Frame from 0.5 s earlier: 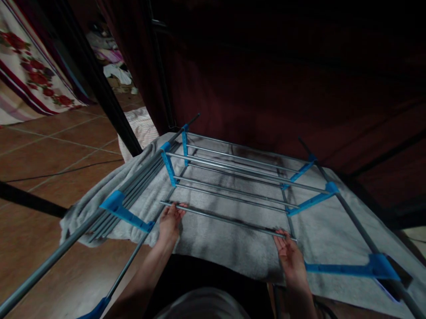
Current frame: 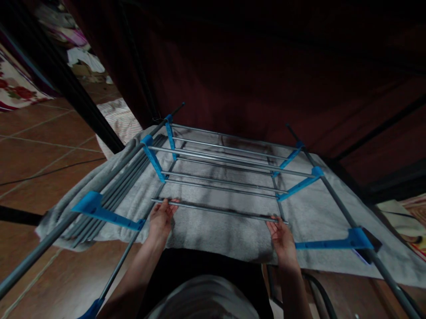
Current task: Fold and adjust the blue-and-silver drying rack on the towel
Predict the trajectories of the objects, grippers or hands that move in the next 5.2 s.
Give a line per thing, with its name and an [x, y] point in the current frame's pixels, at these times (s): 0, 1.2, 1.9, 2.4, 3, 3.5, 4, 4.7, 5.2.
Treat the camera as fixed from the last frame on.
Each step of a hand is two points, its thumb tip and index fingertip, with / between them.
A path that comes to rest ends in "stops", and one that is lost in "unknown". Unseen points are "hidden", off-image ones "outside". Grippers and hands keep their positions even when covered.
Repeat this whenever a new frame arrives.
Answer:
silver metal rod: [220, 211] [226, 211] [226, 212] [226, 211] [223, 209] [222, 204] [228, 204] [229, 203] [233, 200]
left hand: [169, 200]/[169, 202] [181, 204]/[178, 206] [180, 206]/[176, 208] [181, 205]/[176, 207] [183, 200]/[177, 202] [177, 199]/[172, 199] [178, 203]/[176, 200] [180, 205]/[177, 198] unknown
right hand: [278, 219]/[278, 220] [275, 218]/[276, 221] [272, 222]/[273, 220] [273, 221]/[274, 221] [272, 221]/[275, 222] [273, 214]/[276, 215] [274, 209]/[276, 210] [276, 203]/[276, 204] [275, 199]/[275, 197]

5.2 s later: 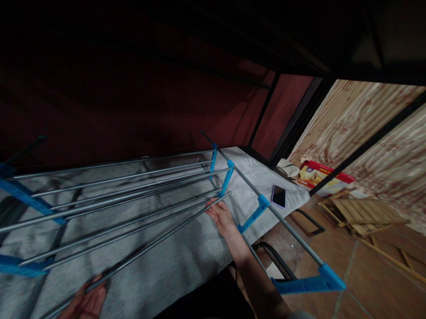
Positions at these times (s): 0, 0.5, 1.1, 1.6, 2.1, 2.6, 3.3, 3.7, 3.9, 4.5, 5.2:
silver metal rod: [172, 231] [170, 236] [170, 243] [171, 245] [174, 246] [176, 248] [176, 248] [174, 249] [173, 249] [171, 251] [168, 252]
right hand: [212, 205]/[213, 202] [213, 208]/[215, 208] [215, 222]/[218, 223] [218, 223]/[219, 222] [219, 225]/[219, 222] [220, 222]/[219, 219] stops

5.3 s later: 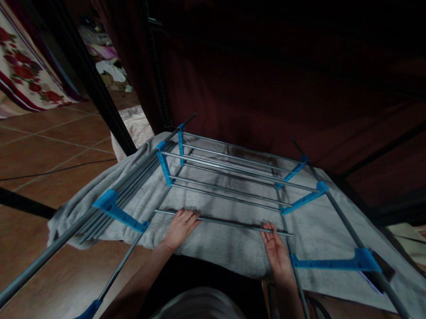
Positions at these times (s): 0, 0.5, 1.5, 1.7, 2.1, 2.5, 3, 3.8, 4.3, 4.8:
silver metal rod: [224, 222] [222, 222] [224, 220] [223, 220] [224, 220] [222, 219] [223, 217] [225, 216] [227, 215] [228, 214]
left hand: [199, 222]/[200, 217] [197, 220]/[197, 218] [197, 222]/[199, 217] [196, 221]/[199, 215] [197, 221]/[199, 215] [198, 221]/[197, 216] [192, 221]/[198, 218] [194, 220]/[195, 215] [191, 220]/[195, 216] [189, 219]/[197, 216]
right hand: [274, 232]/[272, 227] [274, 231]/[272, 226] [273, 229]/[272, 224] [273, 229]/[272, 225] [272, 229]/[272, 225] [273, 229]/[272, 225] [272, 229]/[273, 227] [273, 224]/[273, 226] [276, 223]/[277, 222] [275, 216]/[275, 217]

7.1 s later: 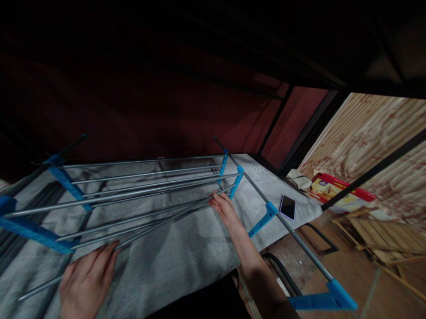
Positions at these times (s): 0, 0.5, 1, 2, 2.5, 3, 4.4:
silver metal rod: [166, 222] [162, 210] [162, 205] [163, 201] [160, 203] stops
right hand: [214, 194]/[215, 195] [214, 191]/[216, 192] [215, 191]/[217, 193] [235, 195]/[238, 185] [234, 197]/[239, 185] [227, 205]/[229, 198] [191, 202]/[179, 199]

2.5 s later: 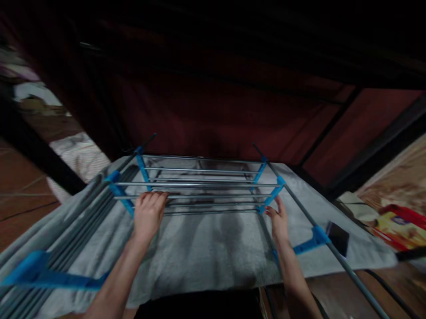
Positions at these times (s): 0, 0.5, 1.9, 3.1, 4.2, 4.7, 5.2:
silver metal rod: [198, 197] [194, 198] [195, 198] [186, 200] stops
right hand: [268, 207]/[274, 196] [259, 214]/[261, 206] [224, 202]/[214, 197] [131, 205]/[125, 201] [126, 203]/[125, 202] stops

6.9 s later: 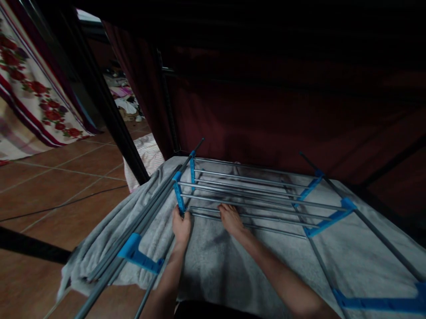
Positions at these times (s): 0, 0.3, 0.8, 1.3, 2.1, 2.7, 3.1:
right hand: [221, 213]/[216, 209] [215, 212]/[210, 210] [215, 212]/[207, 208] [213, 211]/[207, 209] stops

